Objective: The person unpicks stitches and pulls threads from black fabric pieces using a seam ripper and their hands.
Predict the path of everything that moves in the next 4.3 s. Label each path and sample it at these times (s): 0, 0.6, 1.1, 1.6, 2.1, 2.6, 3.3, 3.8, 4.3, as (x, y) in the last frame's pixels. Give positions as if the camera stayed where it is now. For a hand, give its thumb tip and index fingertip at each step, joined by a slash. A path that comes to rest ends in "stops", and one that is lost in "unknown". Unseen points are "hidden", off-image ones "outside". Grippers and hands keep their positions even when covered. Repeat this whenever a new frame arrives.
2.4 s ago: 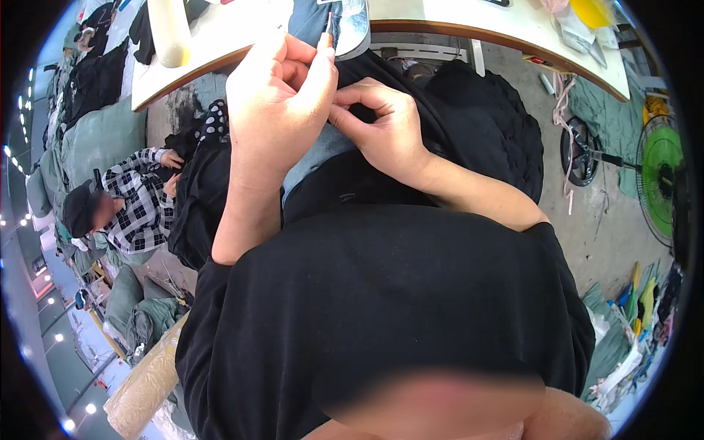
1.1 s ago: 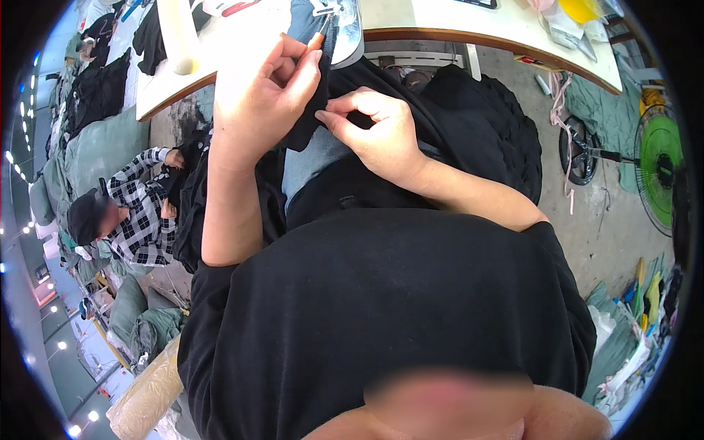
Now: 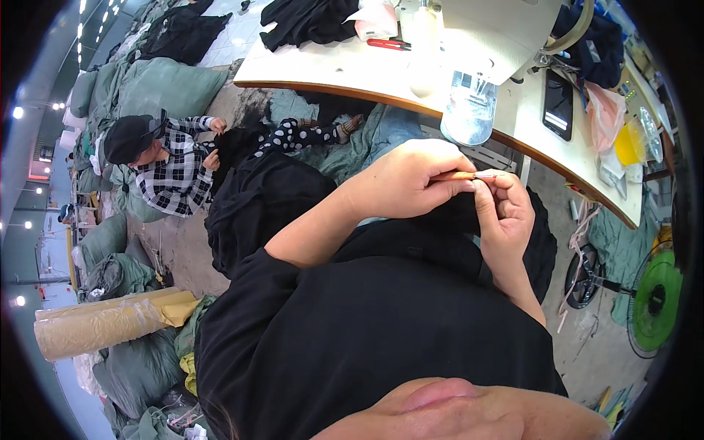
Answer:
orange seam ripper: (462, 176) (383, 122) (378, 119) (405, 127) (394, 120) hidden hidden (401, 148) (401, 150)
black fabric garment: (451, 214) (440, 180) (429, 177) (437, 181) (437, 194) (447, 159) (447, 146) (442, 158) (439, 181)
left hand: (463, 184)/(471, 174) (412, 135)/(413, 129) (383, 129)/(395, 127) (397, 133)/(413, 145) (399, 132)/(414, 132) (433, 78)/(430, 74) (449, 62)/(448, 61) (430, 162)/(422, 143) (418, 163)/(413, 176)
right hand: (475, 185)/(477, 177) (470, 184)/(473, 170) (437, 207)/(434, 198) (440, 196)/(448, 185) (447, 196)/(453, 191) (488, 152)/(492, 159) (480, 148)/(485, 158) (422, 195)/(431, 198) (463, 210)/(470, 183)

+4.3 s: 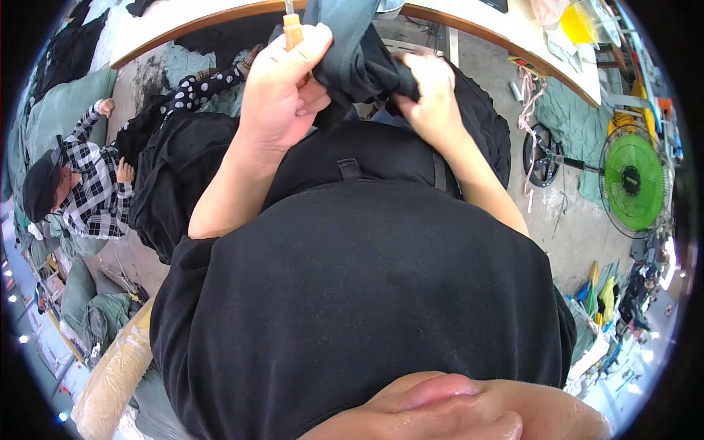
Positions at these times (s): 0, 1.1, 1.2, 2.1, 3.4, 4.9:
orange seam ripper: (293, 27) (297, 30) (289, 30) (285, 149) (288, 169) (293, 153)
left hand: (319, 35)/(318, 53) (315, 30)/(322, 47) (311, 32)/(315, 48) (279, 162)/(282, 155) (292, 179)/(281, 180) (297, 163)/(290, 165)
right hand: (396, 93)/(398, 60) (354, 107)/(356, 92) (353, 124)/(362, 119) (311, 149)/(315, 147) (302, 152)/(302, 153) (304, 150)/(302, 151)

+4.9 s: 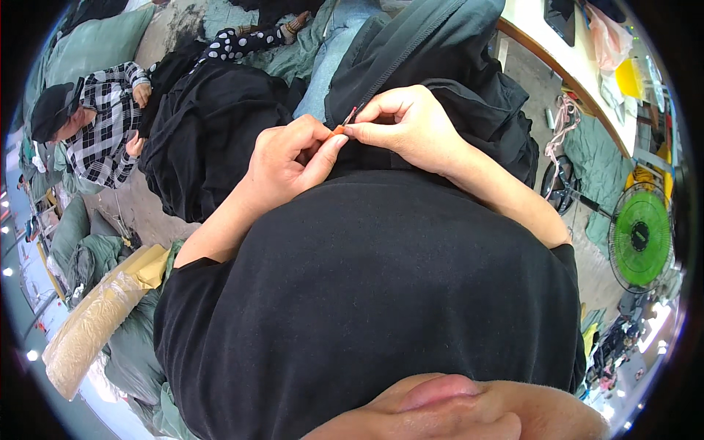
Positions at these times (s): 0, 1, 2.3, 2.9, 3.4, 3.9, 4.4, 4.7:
orange seam ripper: (339, 130) (385, 63) outside outside outside (420, 12) (360, 0) (328, 23)
black fabric garment: (435, 60) (450, 69) (447, 59) (442, 56) (443, 58) (465, 42) (487, 81) (519, 107)
left hand: (342, 142)/(333, 142) (383, 76)/(367, 83) (452, 5)/(434, 8) outside outside (434, 27)/(412, 22) (388, 13)/(361, 19) (340, 31)/(317, 35)
right hand: (352, 130)/(349, 131) (355, 139)/(355, 134) (349, 128)/(347, 125) (351, 129)/(350, 128) (346, 132)/(348, 130) (477, 98)/(474, 89) (566, 108)/(565, 97) (632, 123)/(627, 111)

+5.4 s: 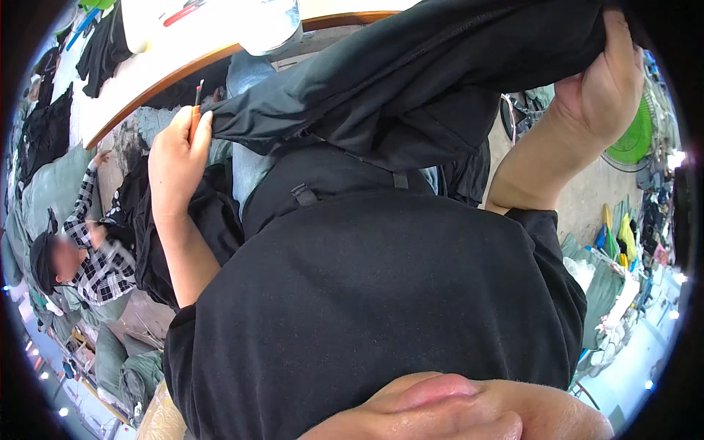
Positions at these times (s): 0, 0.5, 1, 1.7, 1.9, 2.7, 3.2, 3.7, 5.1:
orange seam ripper: (196, 117) (175, 131) (197, 154) (184, 144) (221, 126) (214, 151) (184, 167) (168, 222) (180, 61)
black fabric garment: (407, 88) (413, 72) (402, 166) (396, 128) (369, 122) (352, 125) (306, 140) (278, 162) (267, 83)
left hand: (206, 116)/(194, 130) (198, 118)/(203, 129) (212, 144)/(201, 161) (186, 141)/(174, 159) (244, 120)/(252, 110) (254, 145)/(257, 132) (237, 168)/(236, 137) (197, 227)/(207, 228) (222, 50)/(222, 52)

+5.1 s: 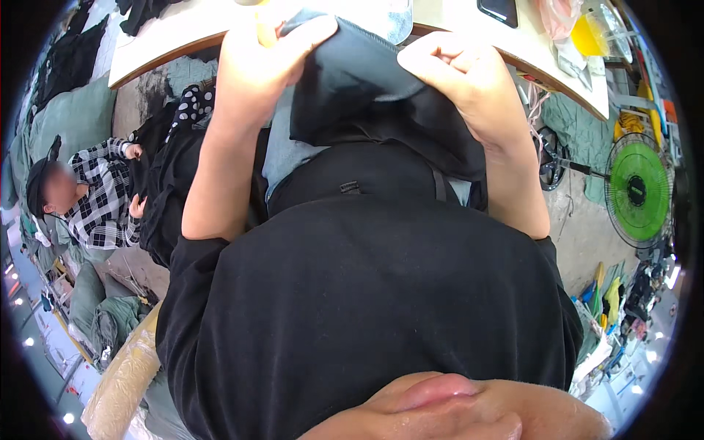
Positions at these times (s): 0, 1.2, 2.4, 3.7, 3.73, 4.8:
orange seam ripper: (265, 27) hidden (341, 164) (345, 150) (345, 153) (340, 150)
black fabric garment: (363, 88) (360, 63) (360, 113) (361, 104) (361, 104) (368, 105)
left hand: (321, 32)/(318, 34) outside (341, 179)/(333, 176) (342, 164)/(333, 162) stops
right hand: (407, 61)/(401, 66) (399, 59)/(407, 62) (346, 162)/(346, 170) (349, 155)/(352, 152) (350, 152)/(353, 147) (356, 142)/(354, 123)

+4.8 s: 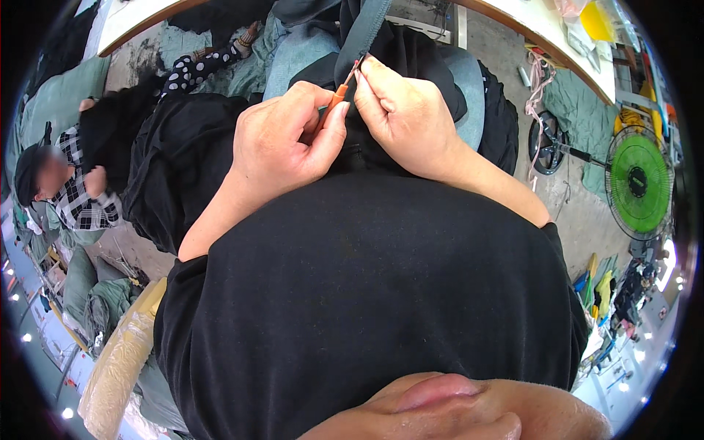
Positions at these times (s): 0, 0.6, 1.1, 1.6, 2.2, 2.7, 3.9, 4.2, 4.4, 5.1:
orange seam ripper: (340, 92) (341, 58) (349, 22) (352, 12) outside outside (320, 12) (369, 5) (385, 41) (385, 48)
black fabric garment: (374, 46) (375, 42) (388, 41) (394, 43) (397, 39) (398, 38) (376, 47) (398, 47) (412, 59) (423, 57)
left hand: (340, 110)/(332, 109) (342, 80)/(331, 82) (351, 39)/(341, 33) (352, 31)/(339, 30) (367, 8)/(354, 2) outside outside (352, 7)/outside (372, 47)/(407, 13) (375, 60)/(401, 9)
right hand: (358, 85)/(357, 66) (350, 90)/(360, 78) (353, 92)/(347, 62) (355, 92)/(348, 63) (352, 94)/(348, 71) (355, 98)/(347, 65) (385, 6)/(377, 2) (435, 7)/outside (448, 20)/(431, 3) (469, 24)/(445, 4)

